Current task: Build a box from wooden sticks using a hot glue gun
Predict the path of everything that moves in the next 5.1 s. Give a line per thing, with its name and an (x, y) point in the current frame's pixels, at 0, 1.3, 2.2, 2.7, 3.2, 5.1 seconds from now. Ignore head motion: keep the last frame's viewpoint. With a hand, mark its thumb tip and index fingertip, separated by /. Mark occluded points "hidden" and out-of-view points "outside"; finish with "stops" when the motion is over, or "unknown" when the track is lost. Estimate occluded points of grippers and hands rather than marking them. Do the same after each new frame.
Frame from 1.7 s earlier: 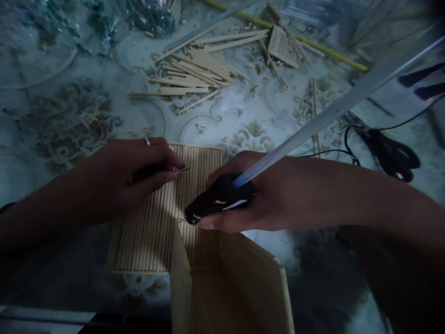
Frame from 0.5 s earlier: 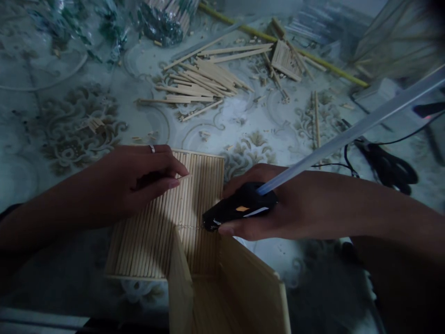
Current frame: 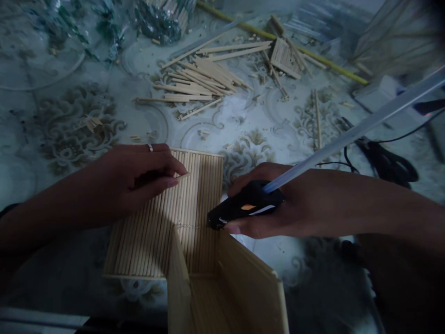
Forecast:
black hot glue gun: (245, 203) (239, 197) (242, 196) (257, 199) (338, 202) (324, 206)
short wooden stick: (182, 175) (182, 176) (182, 177) (182, 177) (220, 213) (208, 229)
left hand: (176, 178)/(183, 179) (176, 177)/(184, 179) (176, 177)/(185, 180) (175, 179)/(183, 180) (207, 212)/(207, 224) (193, 217)/(191, 235)
right hand: (225, 238)/(231, 231) (231, 233)/(238, 225) (231, 219)/(258, 223) (238, 221)/(253, 225) (291, 209)/(279, 202) (281, 207)/(273, 199)

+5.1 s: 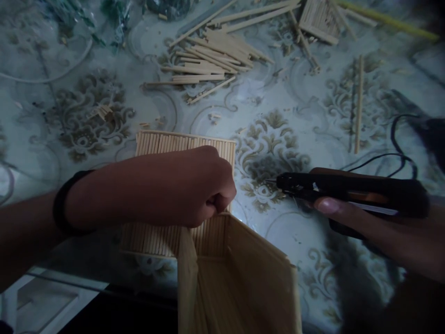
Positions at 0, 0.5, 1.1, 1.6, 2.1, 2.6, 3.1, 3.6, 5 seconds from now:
black hot glue gun: (355, 195) (359, 197) (381, 184) (368, 180) (364, 182) outside (377, 167) (349, 164) (338, 157)
short wooden stick: (217, 214) (221, 214) (205, 212) stops
left hand: (202, 203)/(200, 219) (202, 206)/(197, 208) (267, 161)/(247, 160) (294, 165)/(292, 156) (279, 155)/(262, 167) (199, 106)/(197, 113) (191, 86)/(168, 107) (182, 103)/(176, 108) (170, 87)/(172, 93)
right hand: (300, 195)/(291, 187) (302, 197)/(298, 184) (353, 170)/(299, 191) (329, 162)/(291, 202) (318, 163)/(287, 201) outside/(399, 149) (323, 163)/(321, 179) (311, 165)/(318, 168) (334, 169)/(331, 150)

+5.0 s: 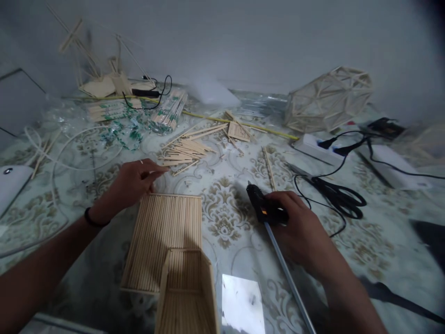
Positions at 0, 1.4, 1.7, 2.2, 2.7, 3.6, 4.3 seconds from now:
black hot glue gun: (265, 207) (273, 201) stops
wooden stick box with base panel: (175, 262) (180, 259) (174, 283) (168, 280) (168, 280) (171, 278) (170, 273)
short wooden stick: (184, 250) (192, 254) (188, 262) (178, 281) (180, 278) (181, 281) (179, 282)
thin wooden stick: (186, 168) (186, 168) (195, 172) (202, 241) (189, 250) (180, 264) (179, 265)
left hand: (165, 174)/(166, 174) (164, 300)/(177, 258) (144, 294)/(175, 279) (145, 255)/(179, 262) (164, 245)/(165, 240) (167, 233)/(168, 236) (164, 216)/(169, 206)
right hand: (266, 215)/(261, 203) (183, 170)/(184, 162) (200, 174)/(200, 174) (195, 249)/(195, 255) (184, 255)/(180, 259) (180, 263)/(178, 267) (181, 262)/(178, 268)

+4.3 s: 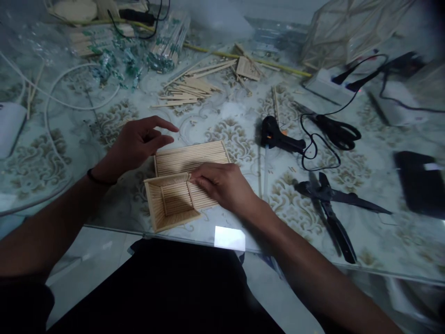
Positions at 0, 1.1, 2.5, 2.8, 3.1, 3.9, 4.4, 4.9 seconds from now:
left hand: (173, 141)/(176, 135) (140, 120)/(142, 117) (182, 176)/(193, 178) (181, 176)/(192, 179) (181, 177)/(194, 179) (178, 176)/(196, 174) (180, 175)/(190, 167) (180, 175)/(191, 167)

